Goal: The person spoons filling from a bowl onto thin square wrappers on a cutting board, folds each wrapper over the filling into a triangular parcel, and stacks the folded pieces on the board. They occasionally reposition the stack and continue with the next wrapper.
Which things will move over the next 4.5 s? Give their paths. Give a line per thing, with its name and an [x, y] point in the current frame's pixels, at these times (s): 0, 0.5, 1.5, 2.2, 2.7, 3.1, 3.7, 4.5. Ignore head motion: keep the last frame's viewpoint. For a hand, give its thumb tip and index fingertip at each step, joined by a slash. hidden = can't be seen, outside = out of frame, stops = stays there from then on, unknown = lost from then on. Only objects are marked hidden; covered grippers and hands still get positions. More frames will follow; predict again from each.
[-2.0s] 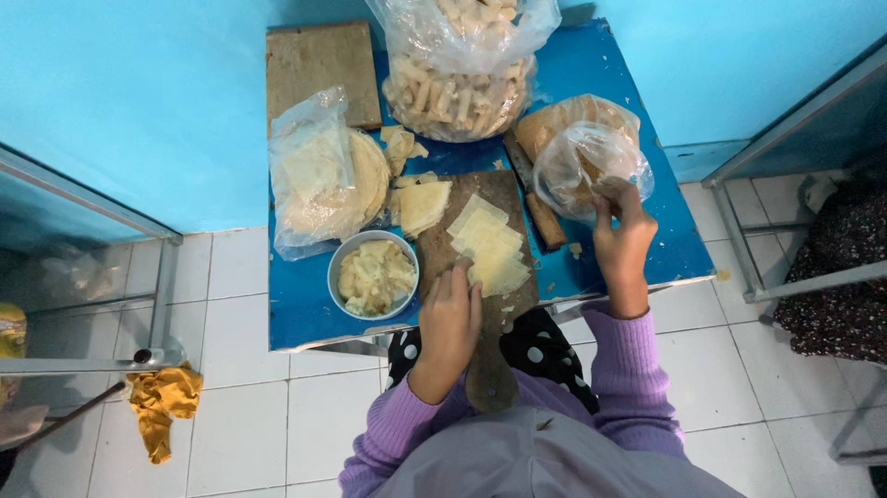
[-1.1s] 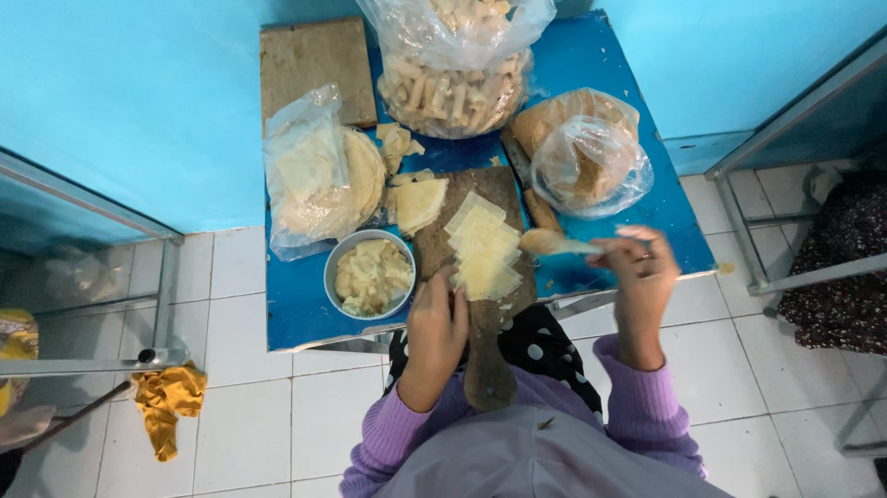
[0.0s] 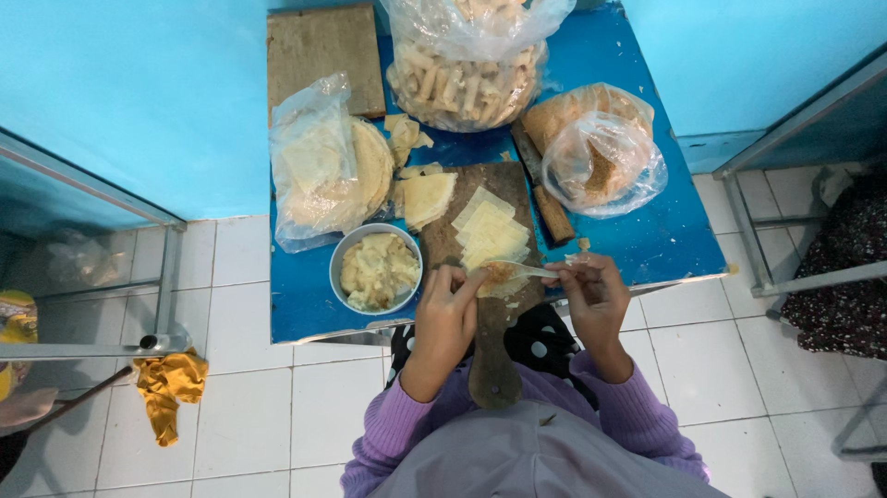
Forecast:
small plastic spoon: [520, 268] [524, 268] [599, 169] stops
right hand: [563, 271]/[572, 261] [566, 272]/[576, 262] [632, 223]/[659, 200] [525, 283]/[537, 255] [497, 288]/[503, 262] [511, 298]/[509, 269] [506, 294]/[505, 265] [500, 285]/[497, 250]

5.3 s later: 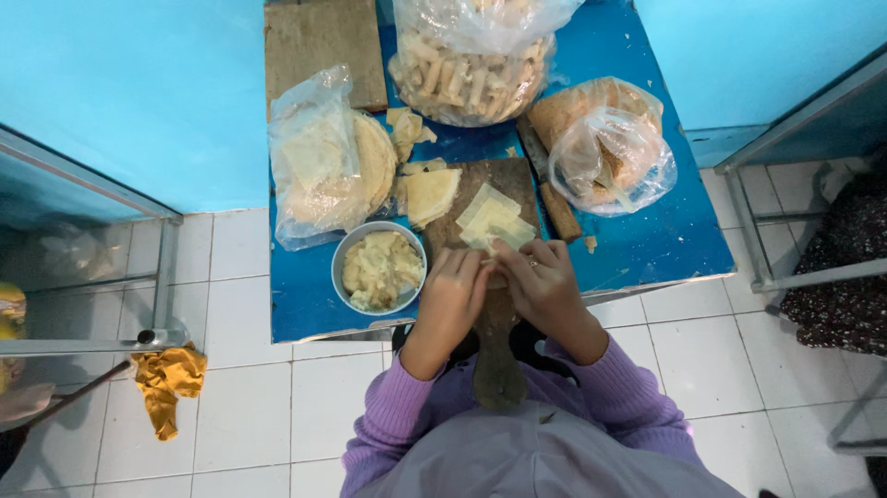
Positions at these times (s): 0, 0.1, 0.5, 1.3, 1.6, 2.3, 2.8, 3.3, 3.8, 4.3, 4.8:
small plastic spoon: [607, 166] [607, 166] [607, 166] [607, 166] [607, 166] [609, 178] [611, 184] [623, 174] [637, 201] [512, 265] [513, 264]
thin pastry wrapper: [489, 263] [491, 262] [489, 248] [503, 267] [511, 267] hidden hidden hidden hidden hidden hidden
left hand: [486, 269]/[484, 259] [485, 269]/[484, 260] [481, 259]/[477, 231] [502, 283]/[492, 235] [510, 286]/[491, 239] [491, 285]/[480, 252] [479, 277]/[468, 258] [477, 271]/[469, 264] [468, 267]/[459, 251] [464, 275]/[455, 257] [465, 274]/[453, 255]
right hand: [504, 269]/[495, 241] [502, 265]/[494, 239] [503, 258]/[499, 232] [517, 274]/[519, 214] [527, 277]/[523, 218] [582, 19]/outside [611, 192]/[630, 174] [621, 183]/[635, 165] [673, 210]/[699, 195] [549, 267]/[563, 249] [552, 266]/[569, 248]

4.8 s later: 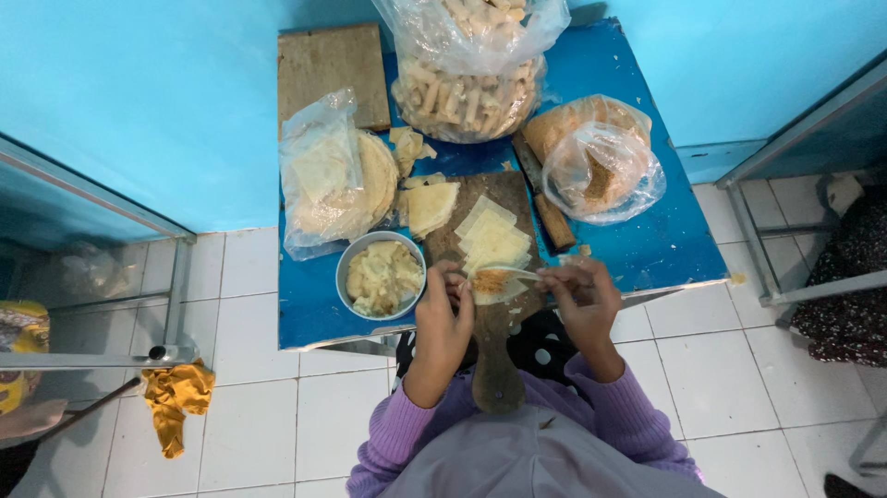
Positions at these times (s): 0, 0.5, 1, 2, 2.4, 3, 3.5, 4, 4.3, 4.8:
small plastic spoon: [513, 274] [638, 202] [595, 175] stops
thin pastry wrapper: [496, 286] [496, 289] [496, 288] [492, 284] [493, 284] [489, 276] [489, 271] [484, 267] [486, 265] [492, 262]
left hand: [466, 285]/[454, 266] [460, 291]/[461, 281] [477, 298]/[482, 282] [483, 302]/[486, 283] [484, 307]/[486, 287] [485, 295]/[486, 282] [478, 283]/[483, 275] [480, 282]/[476, 270] [475, 274]/[476, 261] [490, 273]/[463, 231]
right hand: [551, 277]/[567, 259] [673, 214]/[699, 202] [516, 291]/[524, 260] [505, 306]/[495, 273] [503, 297]/[502, 262] [500, 291]/[493, 267] [501, 276]/[492, 246] [493, 278]/[482, 253] [494, 272]/[491, 242] [504, 263]/[522, 217]

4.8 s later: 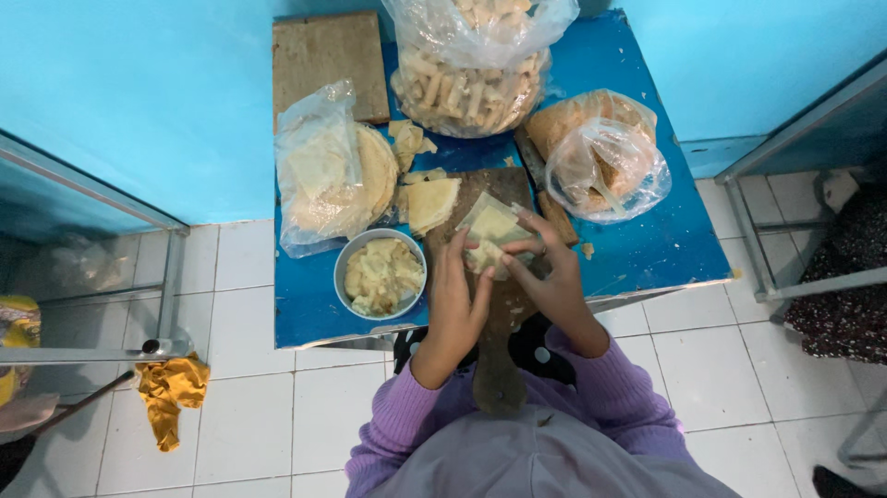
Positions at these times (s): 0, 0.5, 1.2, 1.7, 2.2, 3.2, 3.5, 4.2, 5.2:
small plastic spoon: [597, 172] [600, 178] [604, 186] [617, 181] [630, 194] [513, 280] [620, 223] [601, 175] [601, 175]
thin pastry wrapper: [492, 259] [546, 227] hidden hidden hidden hidden hidden hidden hidden
thin pastry wrapper: hidden hidden [501, 257] [501, 257] [494, 271] [493, 281] stops
left hand: [490, 270]/[464, 227] [500, 281]/[464, 235] [478, 265]/[464, 251] [476, 254]/[466, 254] [471, 279]/[465, 256] [468, 276]/[458, 258] [478, 277]/[471, 259] [484, 287]/[487, 274] [491, 302]/[488, 277]
right hand: [505, 259]/[523, 213] [551, 231]/[552, 201] [601, 204]/[614, 185] [621, 190]/[633, 177] [655, 197]/[673, 184] [555, 300]/[553, 298] [653, 241]/[669, 246] [515, 274]/[525, 237] [505, 279]/[504, 245]

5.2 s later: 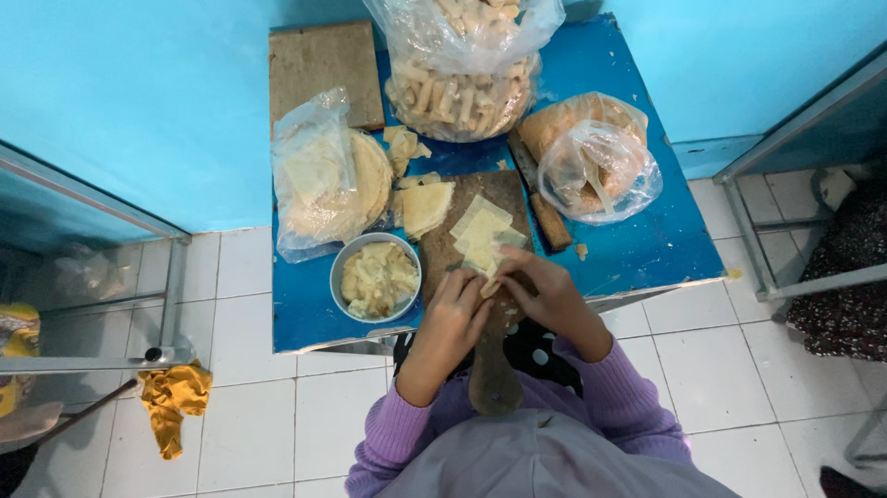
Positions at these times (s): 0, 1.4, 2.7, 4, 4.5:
left hand: [488, 305]/[484, 279] [473, 272]/[475, 265] [490, 282]/[471, 242] [478, 266]/[466, 258] [475, 271]/[465, 259]
right hand: [501, 281]/[500, 247] [491, 273]/[485, 244] [507, 280]/[499, 225] [602, 199]/[618, 183] [606, 185]/[615, 173]

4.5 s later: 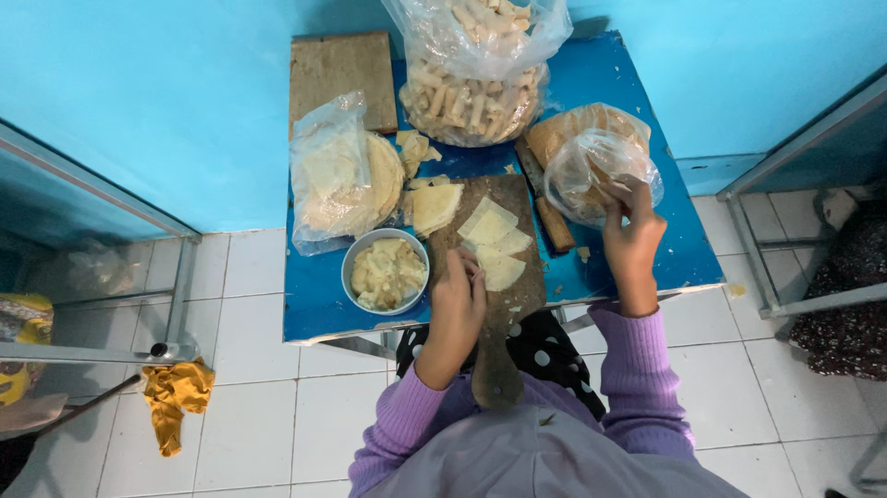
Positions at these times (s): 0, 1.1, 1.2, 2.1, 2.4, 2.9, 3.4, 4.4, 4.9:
small plastic spoon: [607, 184] [515, 273] [512, 279] [589, 178] stops
thin pastry wrapper: [500, 271] [493, 277] [492, 279] [499, 279] [498, 276] [493, 275] [495, 277] [484, 268] [481, 256]
left hand: [480, 273]/[470, 260] [467, 277]/[457, 261] [468, 276]/[456, 259] [481, 288]/[483, 280] [483, 289]/[486, 278] [483, 290]/[485, 278] [488, 291]/[487, 278] [476, 277]/[478, 272] [475, 269]/[473, 258]
right hand: [610, 193]/[618, 181] [550, 284]/[556, 278] [548, 296]/[549, 294] [518, 284]/[530, 252] [519, 275]/[530, 237] [497, 292]/[501, 253] [502, 283]/[502, 243] [497, 270]/[484, 238] [493, 262]/[482, 238]

